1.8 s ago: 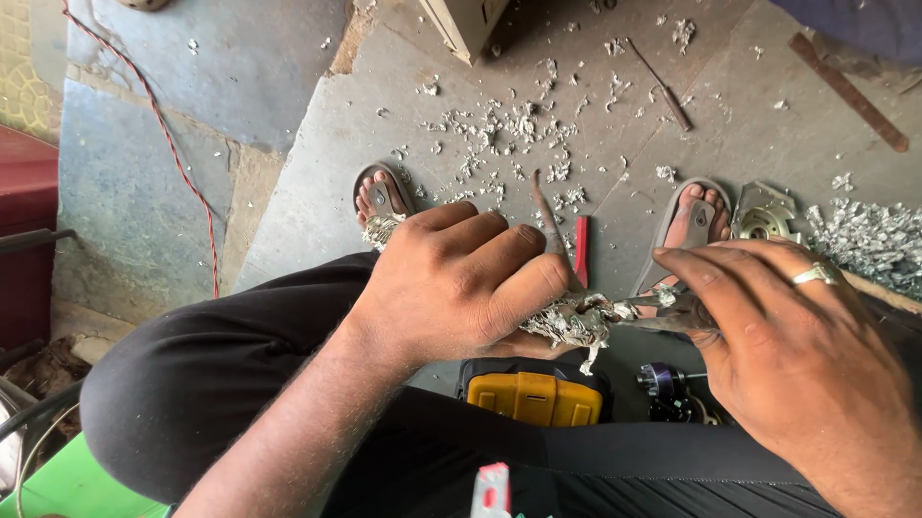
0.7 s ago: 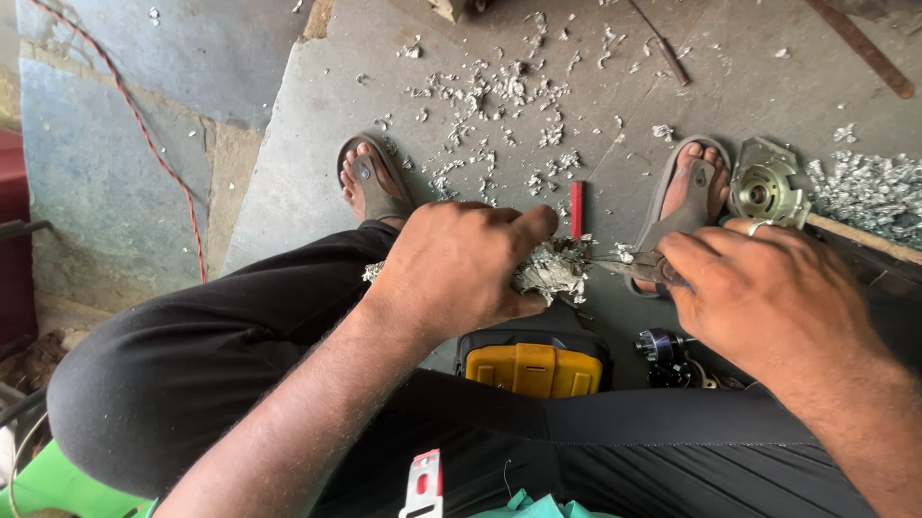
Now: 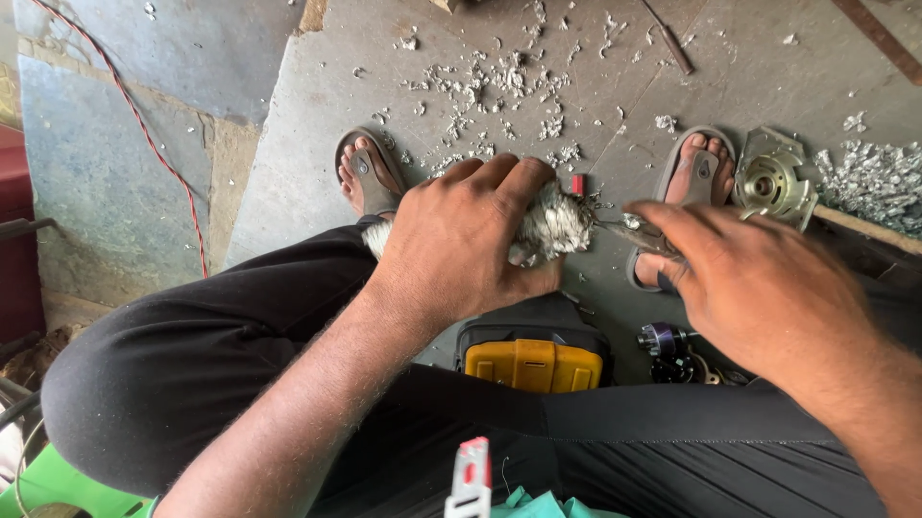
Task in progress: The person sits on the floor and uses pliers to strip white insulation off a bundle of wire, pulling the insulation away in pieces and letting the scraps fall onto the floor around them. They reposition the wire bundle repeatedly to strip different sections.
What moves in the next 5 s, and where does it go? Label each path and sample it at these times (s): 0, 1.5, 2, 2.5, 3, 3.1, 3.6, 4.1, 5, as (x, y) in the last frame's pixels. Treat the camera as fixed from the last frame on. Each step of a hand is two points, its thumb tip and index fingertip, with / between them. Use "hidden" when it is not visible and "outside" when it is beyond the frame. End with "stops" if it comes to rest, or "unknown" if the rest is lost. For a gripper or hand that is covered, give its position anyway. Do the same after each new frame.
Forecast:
silvery-white shredded wire bundle: (533, 230) (542, 254) (541, 118) (568, 242) (610, 112) (607, 324) (740, 236) (670, 381) (515, 278)
pliers with red and blue handles: (651, 239) (581, 276) (742, 259) (801, 338) (761, 400) (863, 417) outside outside outside
thin copper-colored metal tube: hidden (568, 330) (649, 232) (707, 277) (688, 352) (747, 354) (842, 318) outside (789, 207)
left hand: (561, 264)/(536, 177) (547, 165)/(569, 151) (568, 122)/(563, 90) (580, 108)/(603, 152) (666, 67)/(666, 97) (712, 48)/(696, 80) (826, 258)/(761, 162) (705, 346)/(736, 316) (467, 152)/(592, 147)
right hand: (662, 266)/(652, 203) (565, 303)/(549, 314) (703, 285)/(651, 227) (697, 363)/(729, 311) (620, 398)/(690, 398) (672, 392)/(742, 420) (894, 253)/outside outside (814, 203)/(825, 223)

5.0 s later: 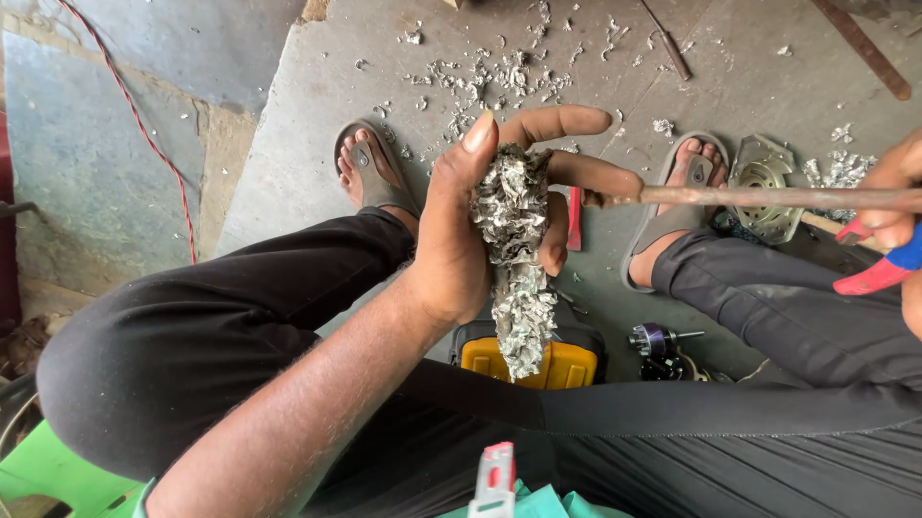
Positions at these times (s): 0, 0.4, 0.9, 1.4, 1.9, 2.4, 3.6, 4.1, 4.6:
silvery-white shredded wire bundle: (519, 252) (517, 264) (559, 354) hidden outside (542, 296) (557, 239) (589, 243) (609, 215)
pliers with red and blue handles: (890, 252) (890, 208) outside outside outside (681, 252) (680, 225) (659, 238) (665, 243)
thin copper-colored metal tube: (771, 197) (760, 222) (778, 308) hidden hidden hidden hidden hidden hidden
left hand: (480, 126)/(593, 130) (503, 174)/(568, 171) (555, 378)/(579, 336) unknown
right hand: (793, 200)/(802, 219) (775, 238)/(804, 212) (921, 408)/(885, 315) outside outside (680, 282)/(661, 229) (666, 274)/(650, 265) (668, 284)/(629, 226) (685, 290)/(655, 236)

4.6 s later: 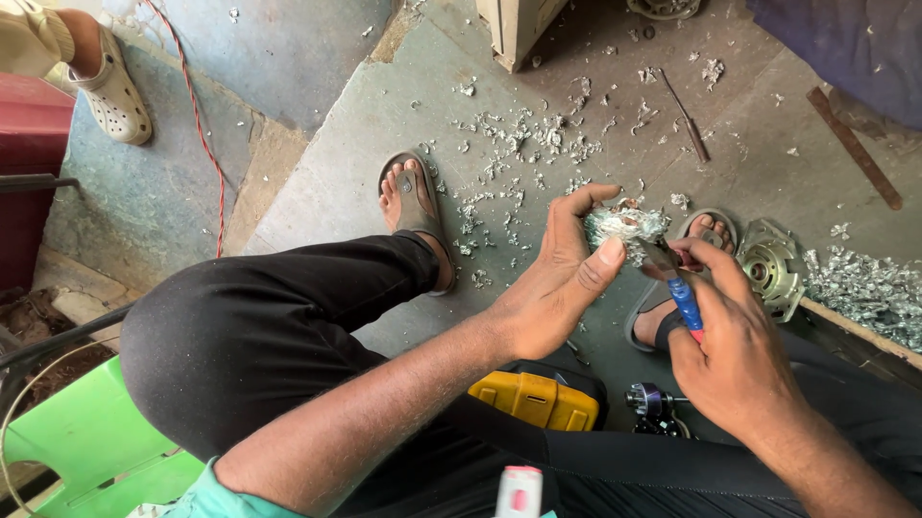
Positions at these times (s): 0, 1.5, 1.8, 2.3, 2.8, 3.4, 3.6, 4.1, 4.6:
silvery-white shredded wire bundle: (624, 233) (656, 259) (686, 264) (524, 338) (616, 276) (614, 263) (616, 264) (634, 264) (626, 258)
pliers with red and blue handles: (673, 276) (737, 304) (803, 309) (723, 342) (710, 315) (696, 301) (701, 303) (719, 322) (731, 318)
left hand: (613, 247)/(602, 183) (657, 300)/(633, 295) (679, 314)/(653, 302) (548, 326)/(504, 333) (602, 298)/(580, 310) (619, 294)/(582, 263) (624, 298)/(592, 246) (624, 298)/(618, 226) (593, 299)/(585, 221)
right hand: (689, 326)/(664, 268) (689, 304)/(695, 287) (770, 286)/(805, 285) (766, 332)/(767, 306) (673, 318)/(709, 257) (663, 316)/(709, 251) (667, 315)/(709, 256) (674, 326)/(716, 280) (695, 299)/(731, 283)

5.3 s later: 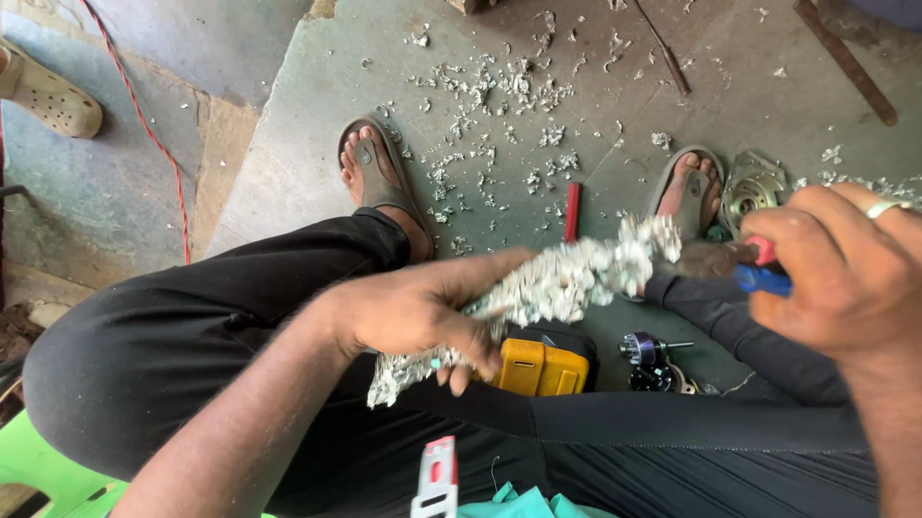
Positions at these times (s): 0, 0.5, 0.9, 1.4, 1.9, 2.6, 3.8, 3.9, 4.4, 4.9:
silvery-white shredded wire bundle: (526, 295) (582, 226) (565, 190) (585, 214) (588, 216) (601, 248) (576, 266) (549, 308) (543, 222) (524, 297)
pliers with red and blue handles: (728, 263) (660, 258) (641, 253) (645, 260) (641, 259) (653, 290) (682, 265) (692, 282) (671, 248) (716, 259)
left hand: (487, 361)/(541, 254) (540, 295)/(561, 193) (545, 253)/(535, 154) (545, 280)/(556, 166) (535, 274)/(557, 170) (555, 304)/(567, 208) (523, 334)/(554, 227) (502, 371)/(558, 278) (511, 304)/(508, 208) (497, 372)/(525, 322)
right hand: (767, 244)/(762, 225) (622, 266)/(646, 225) (617, 278)/(633, 213) (615, 280)/(627, 234) (621, 285)/(614, 249) (620, 307)/(618, 265) (669, 267)/(690, 238) (700, 260)/(706, 249) (648, 251)/(669, 220) (730, 228)/(743, 197)

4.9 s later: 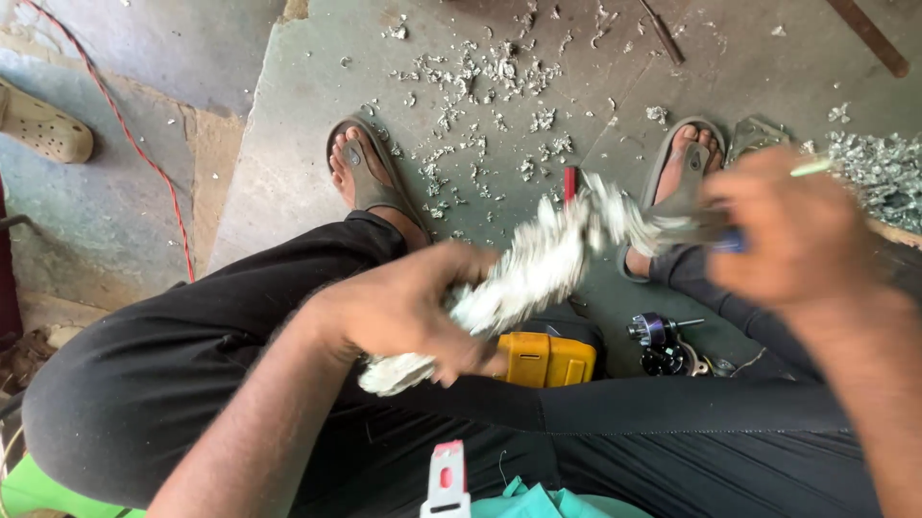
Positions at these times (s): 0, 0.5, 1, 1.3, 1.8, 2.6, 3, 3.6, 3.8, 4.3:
silvery-white shredded wire bundle: (511, 285) (514, 176) (557, 199) (555, 200) (537, 209) (551, 187) (557, 238) (591, 166) (576, 188) (564, 281)
pliers with red and blue handles: (709, 230) (650, 214) (641, 235) (644, 248) (670, 257) (676, 222) (694, 236) (711, 208) (695, 211) (745, 244)
left hand: (488, 363)/(516, 310) (485, 248)/(462, 186) (500, 247)/(515, 170) (487, 210)/(521, 157) (498, 256)/(495, 188) (535, 226)/(509, 165) (520, 245)/(537, 229) (548, 254)/(527, 144) (528, 258)/(521, 184) (483, 274)/(552, 296)
right hand: (721, 196)/(732, 163) (622, 227)/(616, 198) (615, 255)/(624, 209) (615, 264)/(632, 239) (633, 260)/(659, 238) (639, 242)/(661, 236) (654, 246)/(673, 229) (662, 224)/(697, 221) (658, 229)/(684, 217) (690, 241)/(725, 211)

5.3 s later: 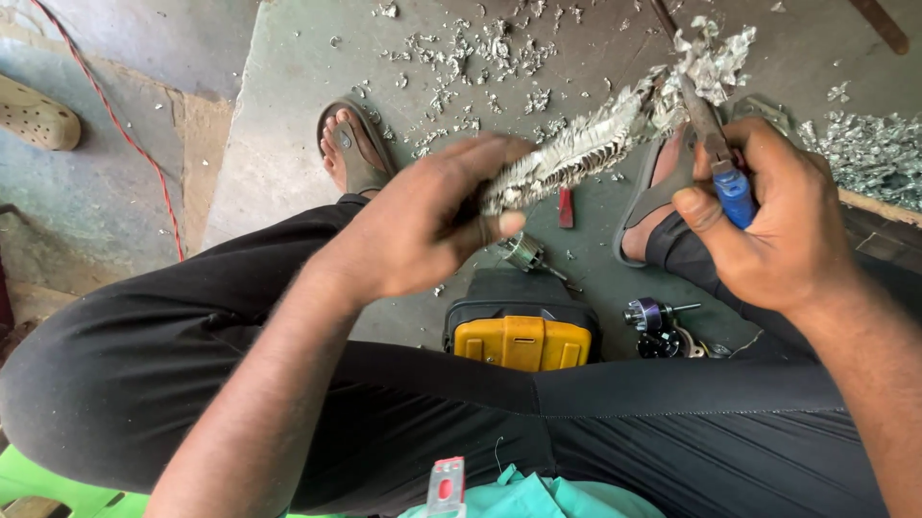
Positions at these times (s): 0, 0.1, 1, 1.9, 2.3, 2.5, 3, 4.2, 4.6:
silvery-white shredded wire bundle: (576, 151) (580, 188) (584, 215) (555, 168) (552, 175) (562, 163) (517, 111) (595, 156) (584, 144)
pliers with red and blue handles: (723, 170) (741, 172) (751, 192) (722, 161) (710, 166) (687, 168) (639, 217) (602, 289) (604, 288)
left hand: (530, 224)/(536, 134) (523, 239)/(551, 182) (500, 186)/(576, 254) (528, 235)/(555, 203) (530, 236)/(559, 214) (539, 242)/(526, 169) (544, 212)/(507, 131) (533, 194)/(559, 143) (515, 175)/(544, 132)
right hand: (676, 191)/(712, 174) (687, 202)/(714, 175) (688, 206)/(717, 173) (681, 189)/(703, 106) (667, 195)/(685, 123) (664, 209)/(647, 173) (625, 243)/(623, 201) (611, 323)/(575, 312) (611, 319)/(578, 310)

